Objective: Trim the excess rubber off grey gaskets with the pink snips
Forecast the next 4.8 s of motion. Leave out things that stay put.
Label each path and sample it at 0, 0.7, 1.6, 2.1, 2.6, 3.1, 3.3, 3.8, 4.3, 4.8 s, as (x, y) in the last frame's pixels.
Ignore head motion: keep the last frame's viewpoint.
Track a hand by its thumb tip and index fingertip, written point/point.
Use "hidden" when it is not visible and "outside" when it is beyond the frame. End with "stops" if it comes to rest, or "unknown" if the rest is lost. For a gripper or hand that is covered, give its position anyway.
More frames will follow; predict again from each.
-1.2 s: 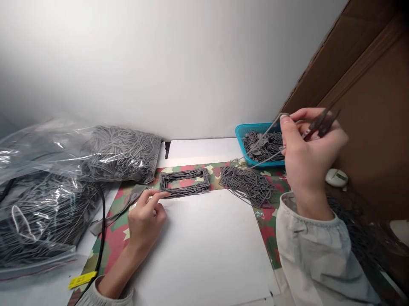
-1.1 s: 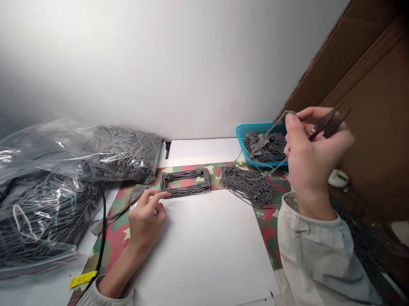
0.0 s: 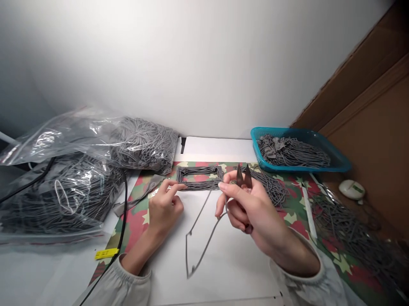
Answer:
pink snips: (243, 181) (260, 204) (258, 208) (249, 216) (247, 216) (268, 220) (264, 225) (265, 217) (254, 214) (251, 216)
grey rubber gasket: (203, 229) (224, 230) (222, 223) (216, 227) (216, 227) (219, 201) (216, 216) stops
left hand: (170, 197)/(184, 188) (196, 227)/(195, 228) (198, 226)/(196, 230) (185, 211)/(186, 213) (187, 212)/(188, 217) (183, 212)/(185, 215) (187, 217)/(175, 232) (184, 207)/(181, 211) (186, 212)/(188, 215) (190, 213)/(191, 219)
right hand: (219, 181)/(227, 185) (244, 202)/(248, 207) (244, 206)/(247, 211) (241, 212)/(237, 211) (241, 214)/(237, 215) (253, 210)/(250, 210) (249, 214)/(247, 217) (252, 206)/(249, 206) (246, 208)/(243, 206) (243, 211)/(241, 212)

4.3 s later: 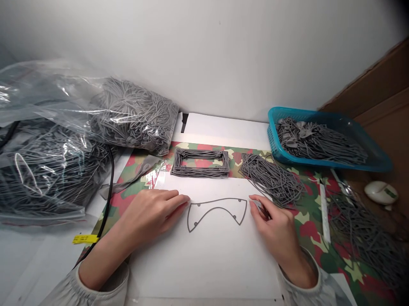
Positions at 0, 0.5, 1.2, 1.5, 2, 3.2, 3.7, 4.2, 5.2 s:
pink snips: (261, 210) (257, 210) (260, 210) (268, 209) (265, 201) (246, 143) (249, 157) (308, 138) hidden
grey rubber gasket: (217, 209) (217, 209) (218, 209) (219, 208) (223, 204) (203, 160) hidden hidden hidden
grey rubber gasket: hidden hidden hidden hidden hidden hidden hidden (285, 173) (376, 166)
left hand: (182, 202)/(185, 203) (187, 203)/(188, 208) (185, 204)/(185, 211) (187, 206)/(189, 210) (195, 202)/(195, 210) (179, 156)/(171, 150) (168, 172)/(171, 165) stops
right hand: (253, 203)/(249, 200) (249, 205)/(245, 204) (251, 203)/(249, 206) (256, 200)/(255, 204) (250, 191)/(250, 199) (235, 145)/(238, 144) (243, 159)/(245, 157) (289, 132)/(289, 147) unknown

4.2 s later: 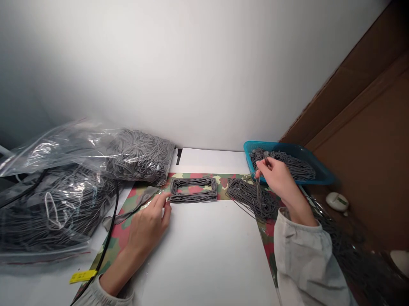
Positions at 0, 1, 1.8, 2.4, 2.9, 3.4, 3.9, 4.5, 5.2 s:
pink snips: (268, 164) (353, 157) (267, 171) (243, 219) (248, 224) (247, 225) (243, 224) (243, 222) (258, 240)
grey rubber gasket: (259, 191) (287, 180) (250, 202) (207, 245) (207, 245) (208, 239) (208, 235) (207, 235) (206, 222)
left hand: (165, 203)/(169, 196) (166, 202)/(168, 195) (166, 203)/(170, 196) (171, 208)/(176, 205) (181, 239)/(184, 243) (176, 227)/(179, 232) (163, 220)/(174, 221) (179, 222)/(181, 218) (179, 233)/(178, 238)
right hand: (256, 161)/(258, 172) (323, 139)/(314, 149) (244, 167)/(246, 174) (228, 217)/(231, 223) (233, 220)/(235, 222) (232, 223)/(230, 219) (231, 223)/(227, 218) (229, 222)/(228, 223) (243, 231)/(239, 228)

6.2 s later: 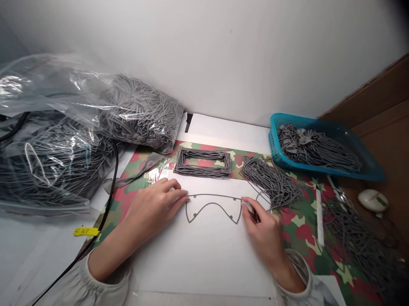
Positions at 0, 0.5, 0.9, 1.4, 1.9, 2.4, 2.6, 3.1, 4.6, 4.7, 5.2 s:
pink snips: (252, 212) (246, 210) (246, 211) (247, 213) (256, 225) (253, 241) (252, 242) (250, 244) (254, 226) (250, 226) (246, 242)
grey rubber gasket: (213, 205) (213, 205) (214, 207) (214, 206) (214, 207) (210, 214) (210, 214) (209, 214) (219, 209) (218, 209) (216, 211)
left hand: (186, 197)/(184, 198) (186, 196)/(185, 200) (184, 196)/(183, 200) (184, 197)/(184, 199) (184, 196)/(185, 196) (216, 231)/(223, 230) (214, 229)/(221, 235) (215, 234)/(221, 237) (211, 219)/(218, 216) (210, 218)/(218, 215) (221, 226)/(227, 225)
right hand: (245, 206)/(241, 202) (244, 205)/(239, 201) (248, 208)/(240, 206) (246, 208)/(237, 205) (241, 214)/(236, 220) (231, 230)/(227, 237) (230, 232)/(227, 238) (229, 233)/(226, 236) (240, 221)/(240, 223) (239, 224)/(237, 225) (236, 238)/(230, 239)

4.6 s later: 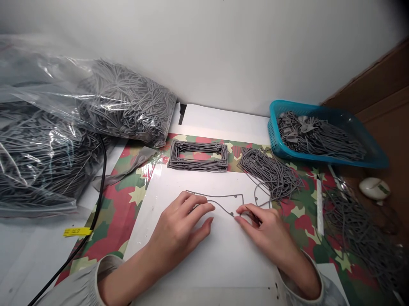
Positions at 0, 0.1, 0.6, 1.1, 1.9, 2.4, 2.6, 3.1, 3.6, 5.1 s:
pink snips: (252, 218) (249, 219) (244, 236) (252, 241) (251, 241) (255, 243) (253, 242) (247, 236) (248, 226) (227, 227)
grey rubber gasket: (215, 203) (215, 203) (212, 205) (205, 205) (205, 208) (200, 207) (200, 207) (200, 208) (200, 206) (200, 205)
left hand: (207, 213)/(214, 211) (206, 213)/(214, 209) (218, 221)/(223, 220) (216, 222)/(226, 230) (214, 223)/(206, 233) (217, 233)/(206, 237) (221, 239)/(213, 244) (225, 246)/(225, 229) (214, 226)/(225, 226) (209, 220)/(217, 221)
right hand: (238, 215)/(238, 216) (237, 217)/(235, 218) (234, 232)/(227, 233) (225, 233)/(224, 239) (226, 241)/(230, 238) (228, 240)/(230, 240) (226, 242)/(224, 241) (221, 232)/(223, 241) (226, 223)/(225, 232) (224, 231)/(218, 226)

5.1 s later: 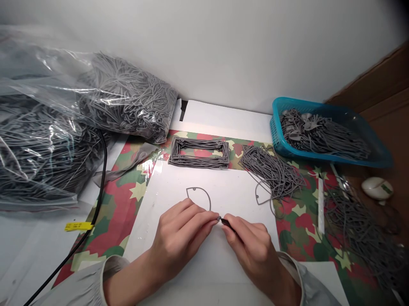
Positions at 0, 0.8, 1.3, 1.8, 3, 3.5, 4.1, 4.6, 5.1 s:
left hand: (209, 217)/(218, 217) (209, 218)/(218, 219) (209, 218)/(217, 221) (210, 218)/(217, 222) (210, 217)/(218, 222) (210, 217)/(219, 224) (210, 215)/(217, 227) (212, 216)/(218, 229) (214, 215)/(219, 231)

